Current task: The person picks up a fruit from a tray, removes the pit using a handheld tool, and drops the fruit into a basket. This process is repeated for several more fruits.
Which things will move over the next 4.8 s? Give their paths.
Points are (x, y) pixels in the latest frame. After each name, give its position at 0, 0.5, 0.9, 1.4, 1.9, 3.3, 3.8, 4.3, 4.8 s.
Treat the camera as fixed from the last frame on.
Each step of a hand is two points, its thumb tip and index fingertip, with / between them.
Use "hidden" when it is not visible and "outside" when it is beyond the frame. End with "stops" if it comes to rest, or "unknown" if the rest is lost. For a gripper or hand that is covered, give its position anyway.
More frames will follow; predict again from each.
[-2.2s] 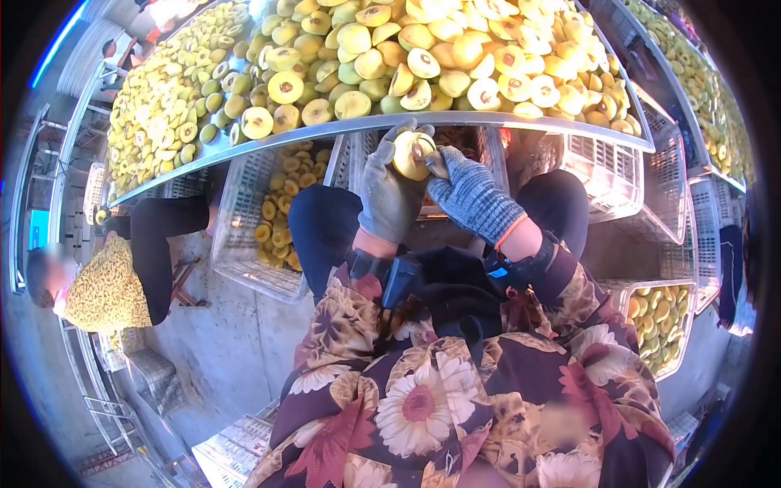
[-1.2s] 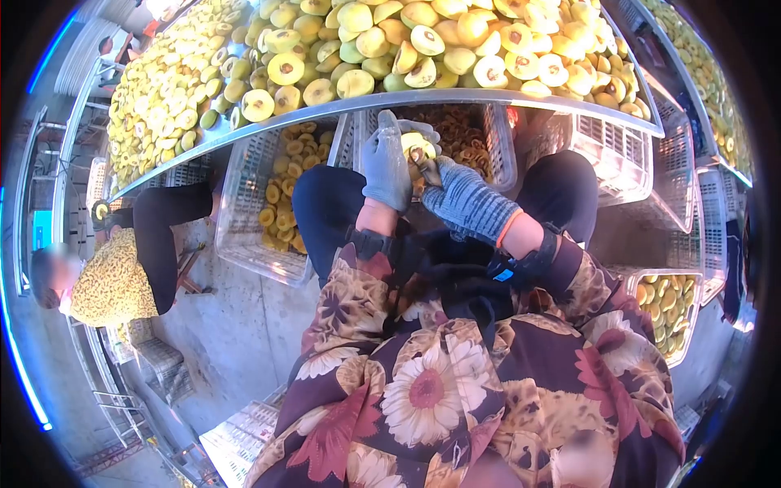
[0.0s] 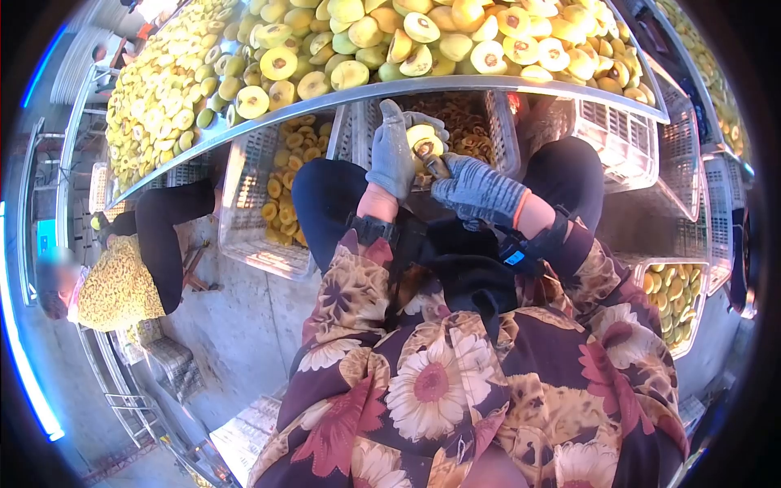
yellow peach half: (423, 142) (407, 148) (246, 179) hidden hidden hidden hidden hidden hidden
yellow peach half: hidden hidden (408, 163) (412, 157) (417, 150) (546, 130) (540, 135) (544, 136) (504, 155)
metal pitting tool: (436, 165) (459, 138) (451, 128) (436, 129) (418, 131) (569, 135) (562, 140) (564, 140) (535, 143)
white plastic basket of pitted peaches: (284, 189) (284, 189) (284, 189) (284, 189) (284, 189) (285, 180) (270, 197) stops
brown peach pit: (425, 148) (449, 128) hidden hidden hidden hidden hidden hidden hidden
left hand: (383, 99)/(433, 125) (355, 108)/(409, 121) (223, 171)/(232, 167) (226, 222)/(228, 218) (315, 123)/(330, 123) (285, 251)/(270, 244) (303, 268)/(291, 267) (246, 185)/(227, 179) (376, 112)/(397, 116)
right hand: (434, 191)/(436, 179) (464, 155)/(469, 141) (456, 137)/(453, 128) (417, 166)/(419, 156) (415, 152)/(419, 135) (563, 123)/(553, 137) (557, 137)/(556, 162) (560, 139)/(547, 145) (517, 152)/(510, 163)

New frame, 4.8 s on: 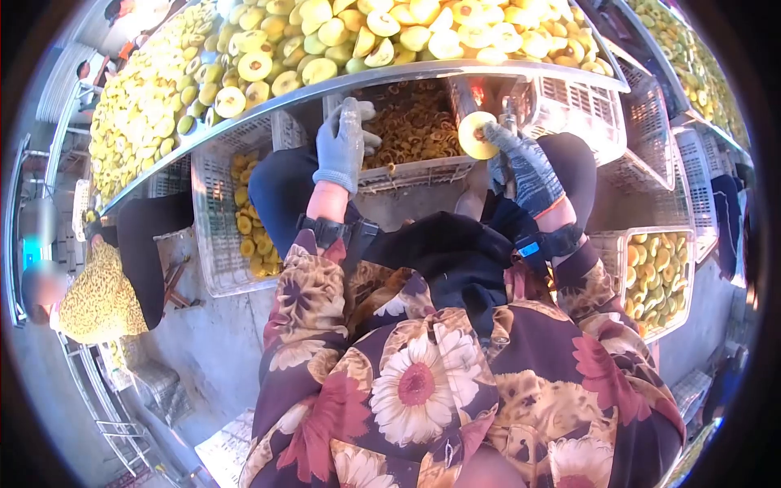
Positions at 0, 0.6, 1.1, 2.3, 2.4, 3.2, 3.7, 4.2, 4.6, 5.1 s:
yellow peach half: (478, 135) (443, 147) (389, 128) (383, 136) (383, 135) (380, 134) (380, 145) stops
metal pitting tool: (508, 118) (467, 134) (433, 117) (395, 148) (393, 146) (392, 145) (394, 157) (390, 156) stops
left hand: (350, 101)/(371, 107) (393, 128)/(401, 142) (362, 109)/(394, 103) (346, 112)/(385, 114) (345, 112)/(385, 112) (344, 112)/(383, 114) (348, 111)/(385, 124) (332, 112)/(376, 115) (334, 113)/(375, 118) (345, 112)/(382, 124)
right hand: (490, 128)/(485, 141) (453, 135)/(452, 151) (428, 134)/(429, 130) (388, 166)/(391, 154) (386, 165)/(387, 158) (382, 165)/(383, 160) (389, 177)/(399, 160) (382, 170)/(394, 153) (380, 169)/(390, 153) (389, 189)/(388, 176)

